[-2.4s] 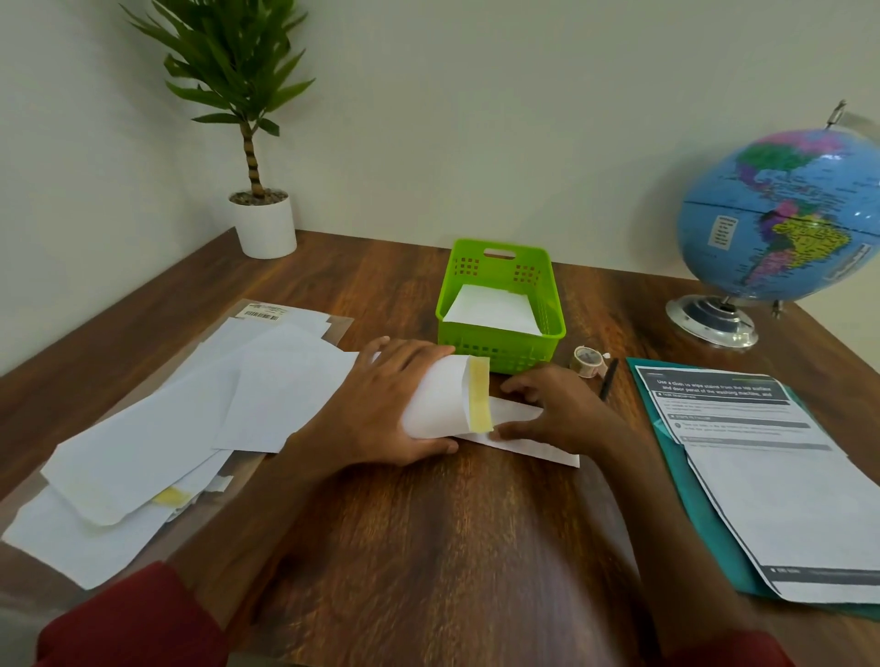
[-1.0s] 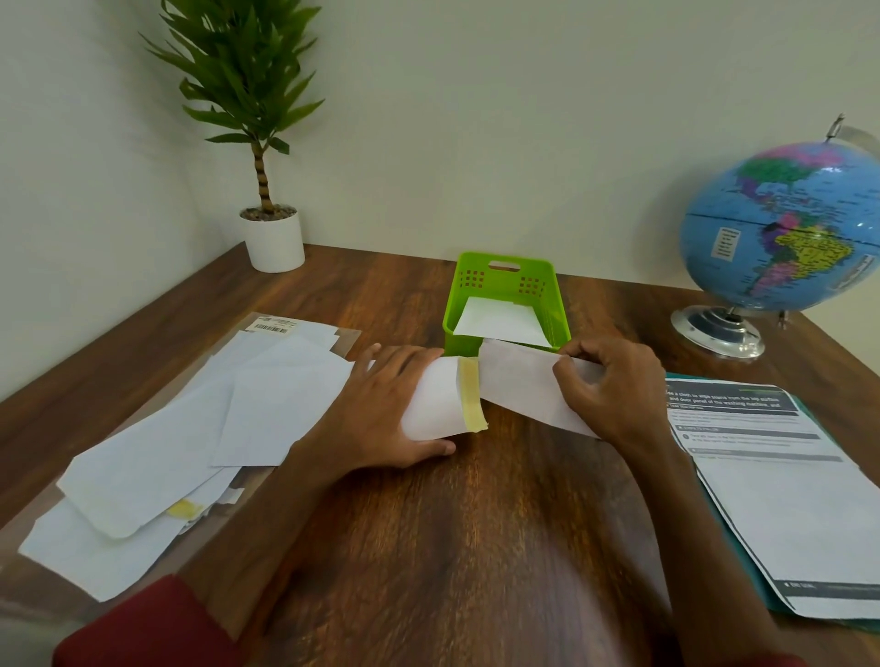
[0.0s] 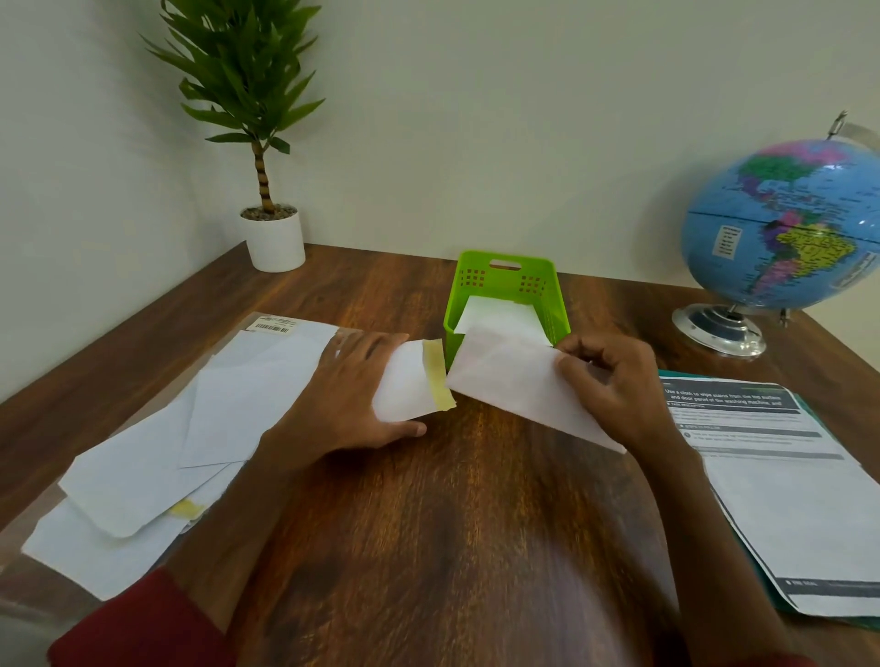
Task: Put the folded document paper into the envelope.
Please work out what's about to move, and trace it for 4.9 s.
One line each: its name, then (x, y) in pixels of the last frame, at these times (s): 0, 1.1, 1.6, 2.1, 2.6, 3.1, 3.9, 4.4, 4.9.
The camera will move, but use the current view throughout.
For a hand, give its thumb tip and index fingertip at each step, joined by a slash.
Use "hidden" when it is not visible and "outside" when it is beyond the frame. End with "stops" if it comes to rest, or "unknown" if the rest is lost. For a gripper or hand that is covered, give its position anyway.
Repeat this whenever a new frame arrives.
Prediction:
long white envelope with yellow-lined flap: (314, 396) (333, 399) (370, 416) (355, 411) (350, 410) (351, 411) (358, 408) (353, 406) (349, 401)
folded white document paper: (536, 385) (548, 393) (516, 426) (499, 413) (484, 405) hidden hidden hidden hidden
left hand: (428, 427)/(407, 336) (446, 443)/(431, 343) (475, 470)/(469, 370) (466, 460)/(456, 361) (464, 452)/(448, 356) (468, 453)/(450, 357) (481, 450)/(460, 356) (476, 444)/(448, 349) (469, 427)/(434, 325)
right hand: (565, 351)/(552, 359) (562, 357)/(555, 359) (497, 380)/(510, 345) (529, 383)/(528, 366) (504, 388)/(506, 379) (493, 395)/(488, 378) (476, 397)/(486, 390) (492, 378)/(501, 375) (463, 409)/(481, 385)

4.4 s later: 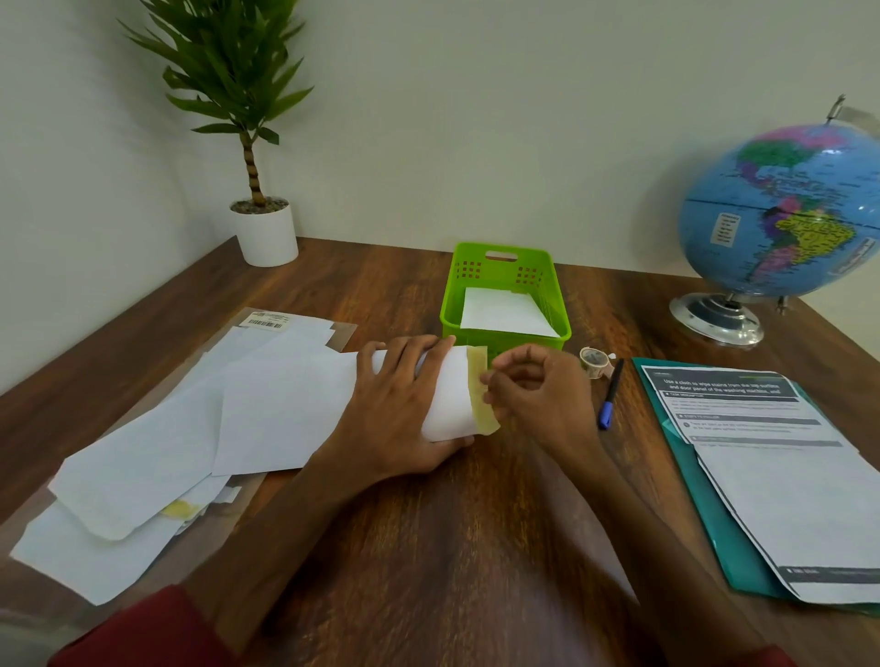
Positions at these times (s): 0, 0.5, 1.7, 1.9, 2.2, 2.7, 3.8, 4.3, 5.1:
long white envelope with yellow-lined flap: (349, 402) (345, 396) (513, 452) (517, 460) (508, 486) (489, 490) (463, 508) (479, 497) (492, 436)
left hand: (475, 438)/(446, 342) (468, 421)/(431, 318) (465, 381)/(458, 361) (460, 373)/(449, 342) (444, 363)/(442, 331) (429, 355)/(446, 343) (444, 364)/(450, 361) (430, 346)/(448, 352) (492, 449)/(473, 414)
right hand: (491, 371)/(500, 368) (461, 403)/(479, 378) (563, 325)/(564, 318) (550, 325)/(547, 316) (520, 342)/(517, 327) (524, 355)/(507, 352) (503, 369)/(485, 361) (491, 370)/(480, 367) (536, 311)/(518, 328)

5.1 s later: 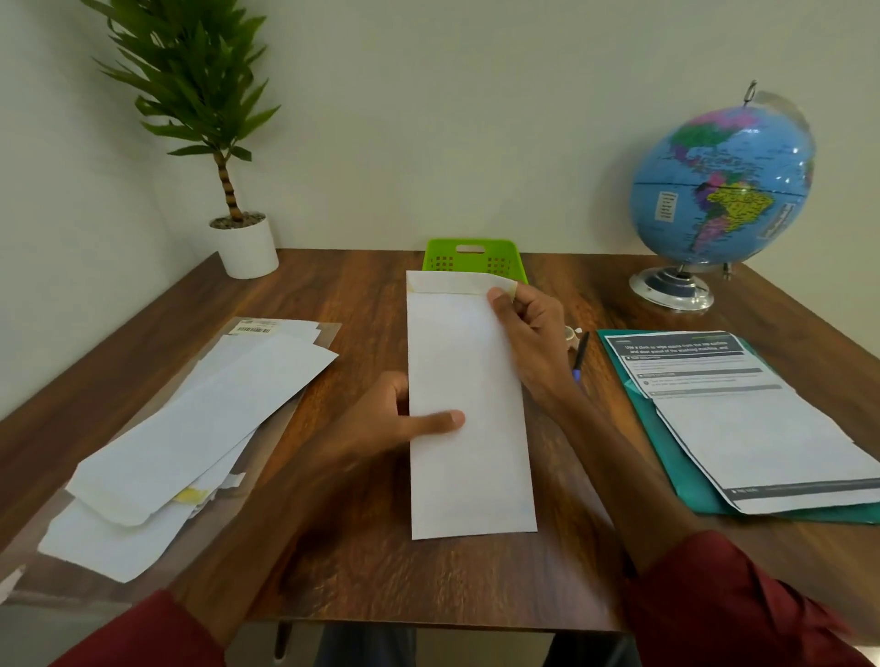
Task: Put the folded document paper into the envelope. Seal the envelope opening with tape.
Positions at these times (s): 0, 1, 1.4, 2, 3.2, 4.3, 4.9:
long white envelope with yellow-lined flap: (467, 402) (484, 483) (484, 458) (476, 463) stops
small roll of tape: (569, 337) (569, 337) (569, 337) (557, 337) (486, 351) (485, 353) (506, 353)
left hand: (468, 410)/(450, 386) (422, 418)/(437, 411) (467, 429)/(470, 423) (521, 394)/(520, 395) (483, 347)/(494, 350) (477, 347)/(488, 349) (500, 353)/(500, 334)
right hand: (497, 290)/(483, 307) (537, 571)/(495, 549) (531, 512)/(517, 496) (569, 356)/(573, 336) (493, 374)/(502, 348) (544, 326)/(547, 323) (536, 322)/(518, 341)

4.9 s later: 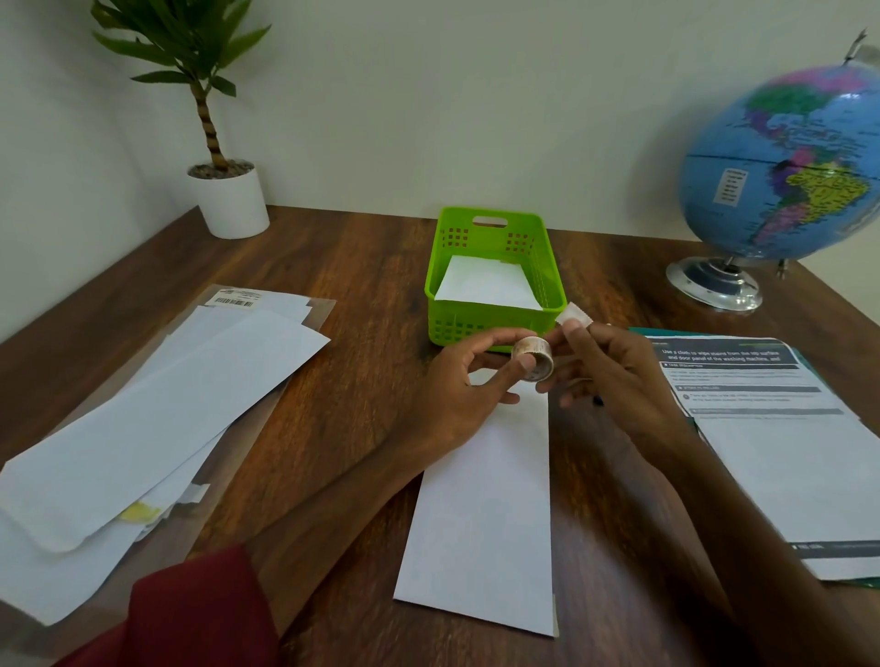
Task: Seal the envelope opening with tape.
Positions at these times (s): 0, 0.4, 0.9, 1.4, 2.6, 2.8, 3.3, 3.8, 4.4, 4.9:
long white envelope with yellow-lined flap: (485, 487) (485, 487) (485, 487) (485, 487) (485, 487) (485, 487) (507, 510) (512, 516) (505, 505) (500, 497)
small roll of tape: (533, 359) (549, 354) (583, 350) hidden (584, 345) stops
small pinkish piece of tape: (573, 316) (581, 317) (593, 330) (518, 361) (521, 363) (544, 359) (537, 377) (516, 388) (512, 385) (507, 384)
left hand: (526, 357)/(526, 331) (522, 362)/(519, 339) (511, 390)/(506, 373) (512, 342)/(512, 353) (505, 364)/(501, 324) (513, 389)/(503, 338) (502, 400)/(498, 372) (508, 396)/(502, 381) (484, 378)/(492, 372) (482, 371)/(497, 371)
right hand: (573, 323)/(547, 342) (586, 322)/(567, 335) (590, 339)/(595, 331) (541, 368)/(535, 360) (527, 363)/(527, 358) (548, 357)/(548, 355) (534, 372)/(530, 371) (518, 385)/(519, 383) stops

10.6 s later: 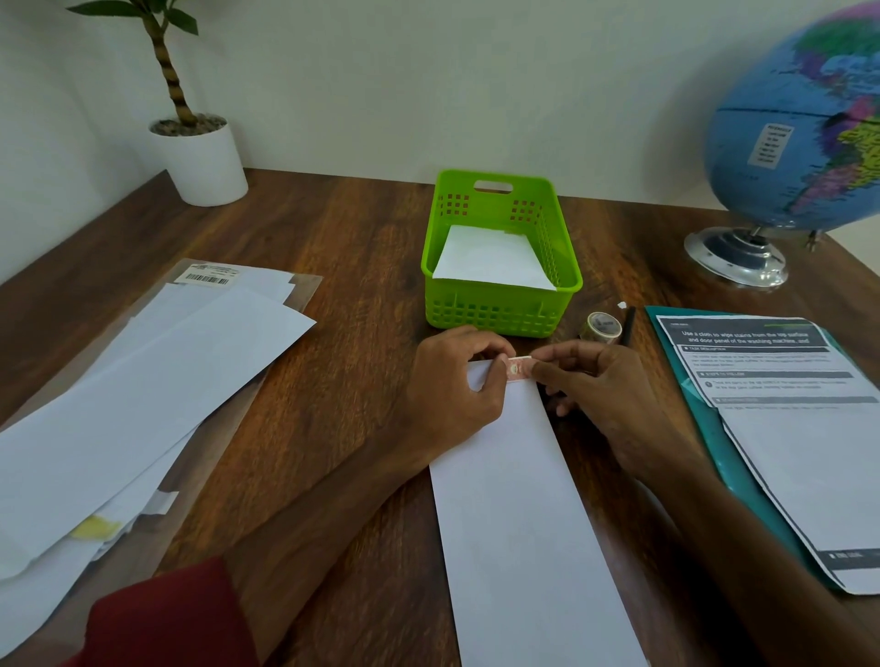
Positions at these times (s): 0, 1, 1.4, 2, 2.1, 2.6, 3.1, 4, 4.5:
left hand: (498, 358)/(507, 352) (496, 355)/(506, 349) (501, 350)/(498, 361) (504, 365)/(496, 370) (502, 365)/(495, 370) (500, 366)/(493, 371) (512, 364)/(496, 373) (500, 364)/(504, 366) (512, 356)/(504, 367)
right hand: (535, 360)/(532, 357) (534, 352)/(517, 363) (523, 363)/(510, 364) (533, 358)/(514, 361) (532, 359)/(514, 360) (522, 368)/(511, 364) (522, 368)/(509, 362) (530, 359)/(514, 365) (530, 347)/(515, 370)

